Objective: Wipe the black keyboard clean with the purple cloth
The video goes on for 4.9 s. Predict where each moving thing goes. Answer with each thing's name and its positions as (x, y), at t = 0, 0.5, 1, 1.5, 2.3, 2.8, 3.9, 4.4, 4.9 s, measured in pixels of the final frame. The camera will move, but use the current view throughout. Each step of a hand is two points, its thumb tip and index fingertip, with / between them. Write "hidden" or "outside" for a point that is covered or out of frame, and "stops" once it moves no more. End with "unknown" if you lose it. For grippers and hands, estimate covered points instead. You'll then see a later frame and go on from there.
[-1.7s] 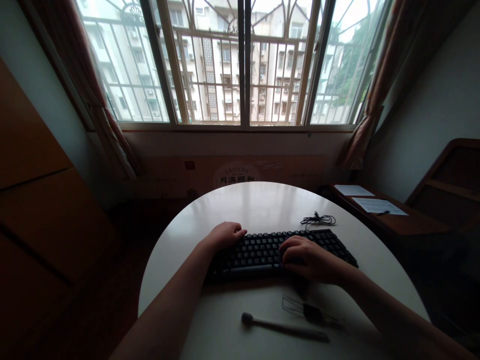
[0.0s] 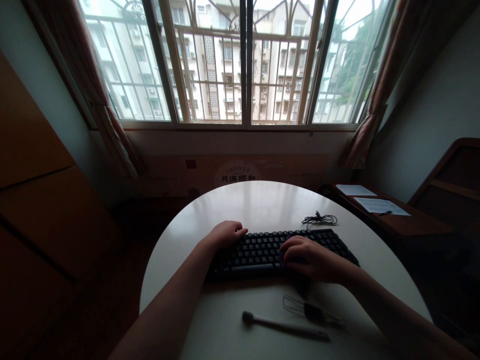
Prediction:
purple cloth: (295, 272) (295, 272) (295, 272) (295, 272) (298, 276) (300, 278) (307, 279) stops
right hand: (290, 267)/(285, 268) (290, 267)/(286, 267) (290, 267)/(285, 268) (291, 267)/(285, 267) (292, 267)/(290, 272) (290, 268)/(289, 272) (302, 266)/(300, 270) stops

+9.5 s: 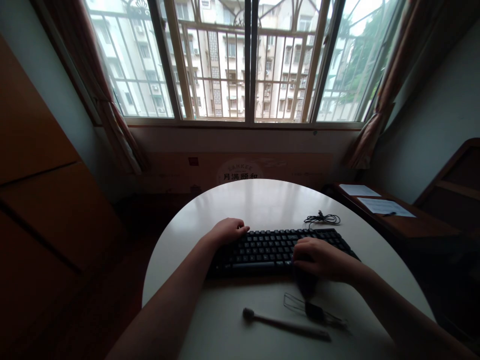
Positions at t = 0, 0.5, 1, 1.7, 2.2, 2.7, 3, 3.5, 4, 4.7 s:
purple cloth: (305, 279) (304, 279) (304, 279) (307, 280) (309, 280) (322, 276) (315, 279) stops
right hand: (297, 264)/(298, 266) (297, 264)/(298, 266) (297, 265)/(298, 267) (300, 266)/(297, 269) (303, 266)/(298, 267) (319, 261)/(315, 265) (306, 267)/(305, 271) (308, 266)/(306, 269) (311, 264)/(309, 269) (306, 266)/(306, 268)

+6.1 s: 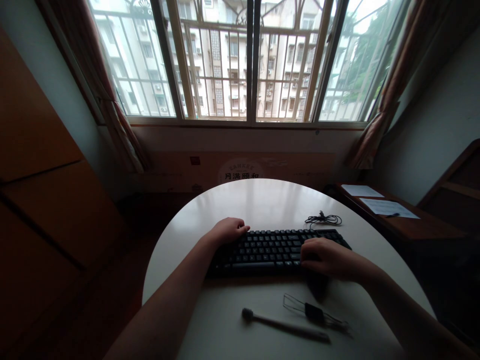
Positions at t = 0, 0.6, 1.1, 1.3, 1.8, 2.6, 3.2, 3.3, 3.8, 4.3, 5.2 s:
purple cloth: (315, 280) (315, 280) (316, 280) (316, 280) (316, 281) (316, 281) (317, 281) (318, 281) (320, 281) (321, 282) (333, 277)
right hand: (305, 265)/(306, 267) (304, 265)/(306, 266) (304, 265)/(306, 266) (303, 265)/(306, 266) (303, 264)/(306, 266) (304, 264)/(306, 266) (308, 266)/(306, 268) (308, 266)/(305, 268) (313, 264)/(309, 268) (314, 266)/(310, 269) (331, 264)/(325, 267)

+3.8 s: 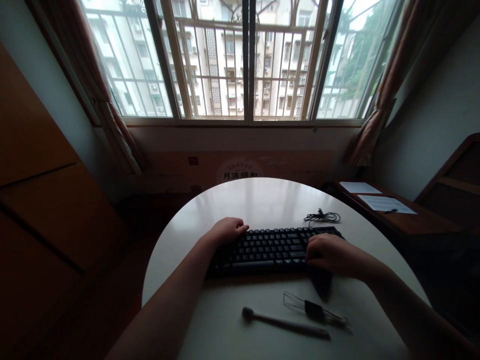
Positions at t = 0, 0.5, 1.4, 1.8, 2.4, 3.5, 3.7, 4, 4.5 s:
purple cloth: (320, 279) (321, 279) (332, 275) (326, 279) (324, 277) (323, 273) stops
right hand: (313, 262)/(309, 266) (313, 264)/(310, 267) (330, 261)/(325, 265) (319, 266)/(315, 266) (317, 263)/(312, 264) (318, 259)/(310, 256) (319, 261)/(312, 259) (319, 261)/(309, 255) (321, 260)/(310, 256)

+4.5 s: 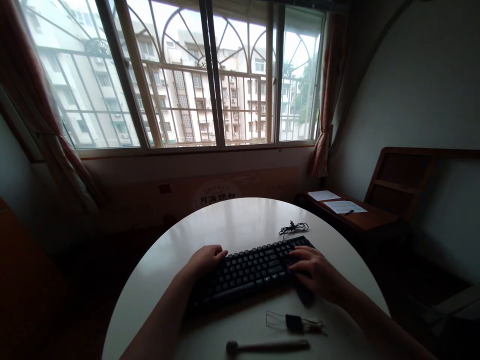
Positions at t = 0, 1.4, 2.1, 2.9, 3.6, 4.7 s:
purple cloth: (301, 285) (301, 286) (301, 287) (302, 287) (302, 287) (309, 277)
right hand: (298, 273)/(288, 271) (296, 274)/(289, 274) (297, 274)/(289, 272) (296, 273)/(290, 273) (296, 273)/(289, 272) (307, 265)/(302, 265)

